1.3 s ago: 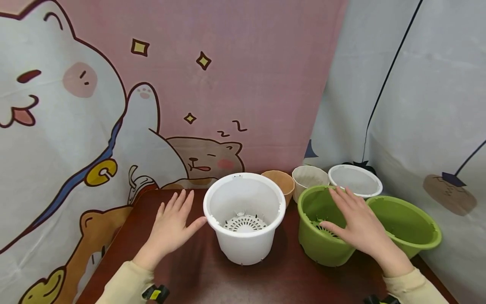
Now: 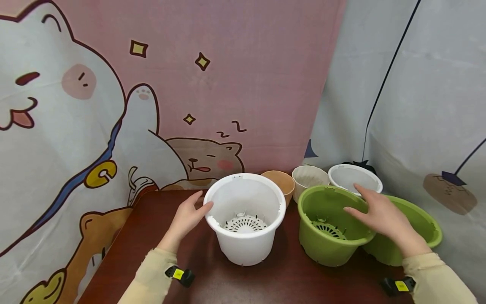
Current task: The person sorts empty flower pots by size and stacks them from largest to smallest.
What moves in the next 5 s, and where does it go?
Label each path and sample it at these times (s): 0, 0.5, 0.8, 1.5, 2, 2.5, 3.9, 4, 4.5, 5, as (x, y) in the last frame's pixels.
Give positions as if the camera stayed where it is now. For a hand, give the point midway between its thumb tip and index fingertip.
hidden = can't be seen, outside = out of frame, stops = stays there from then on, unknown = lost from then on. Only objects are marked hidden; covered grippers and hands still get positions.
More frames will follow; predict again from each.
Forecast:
larger green flower pot: (334, 226) (334, 226) (334, 226) (334, 226) (334, 226) (335, 226) (335, 228) (336, 226) (339, 206) (337, 184)
right hand: (355, 197) (359, 195) (359, 193) (360, 194) (357, 196) (359, 198) (364, 204) (365, 203) (375, 189) (379, 171)

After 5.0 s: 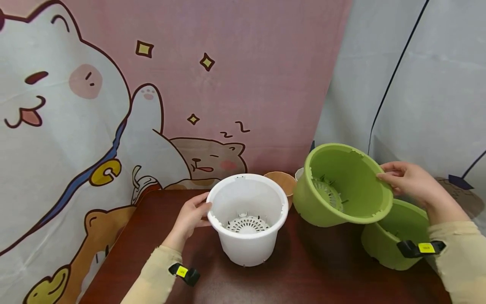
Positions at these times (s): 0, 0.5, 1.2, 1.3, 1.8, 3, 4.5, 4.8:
larger green flower pot: (340, 186) (336, 171) (312, 158) (305, 158) (276, 167) (252, 195) (248, 205) (247, 205)
right hand: (383, 173) (379, 161) (354, 148) (348, 147) (316, 151) (285, 176) (281, 185) (279, 185)

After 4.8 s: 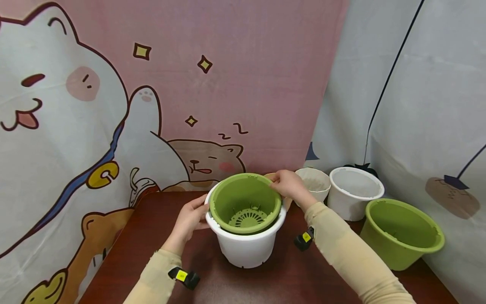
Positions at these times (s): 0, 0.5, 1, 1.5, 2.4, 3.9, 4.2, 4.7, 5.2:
right hand: (277, 186) (274, 184) (272, 181) (276, 183) (297, 190) (372, 207) (382, 209) (406, 208) (425, 211)

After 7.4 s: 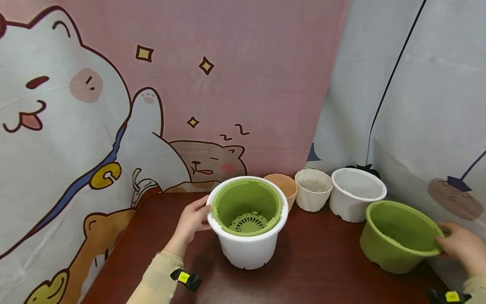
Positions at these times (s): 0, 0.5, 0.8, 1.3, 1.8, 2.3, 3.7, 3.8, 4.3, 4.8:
smaller green flower pot: hidden hidden hidden (364, 225) (349, 214) (340, 202) (325, 175) (323, 173) (309, 168) (290, 166)

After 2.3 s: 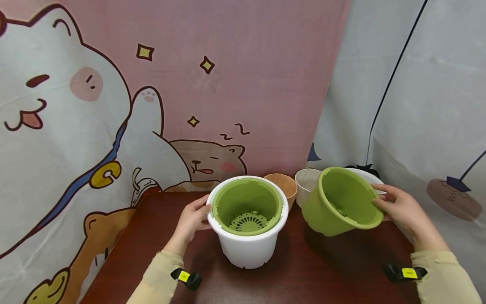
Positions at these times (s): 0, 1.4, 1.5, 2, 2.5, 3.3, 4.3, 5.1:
smaller green flower pot: (340, 202) (325, 175) (324, 173) (310, 168) (290, 166) (264, 182) (251, 197) (247, 202)
right hand: (378, 194) (362, 166) (361, 165) (348, 157) (327, 153) (293, 164) (276, 178) (270, 182)

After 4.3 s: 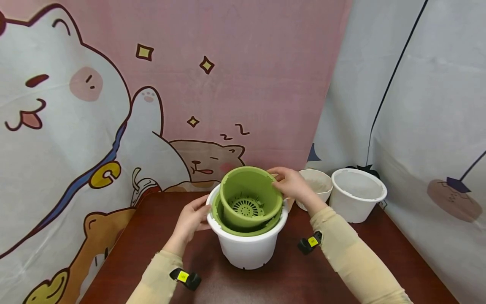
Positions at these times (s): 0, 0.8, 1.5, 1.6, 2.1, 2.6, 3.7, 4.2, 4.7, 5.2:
smaller green flower pot: (251, 198) (246, 203) (246, 205) stops
right hand: (275, 178) (269, 182) (268, 183) (268, 183) (267, 184) (266, 184) (270, 186) (269, 187) (269, 186) (274, 184)

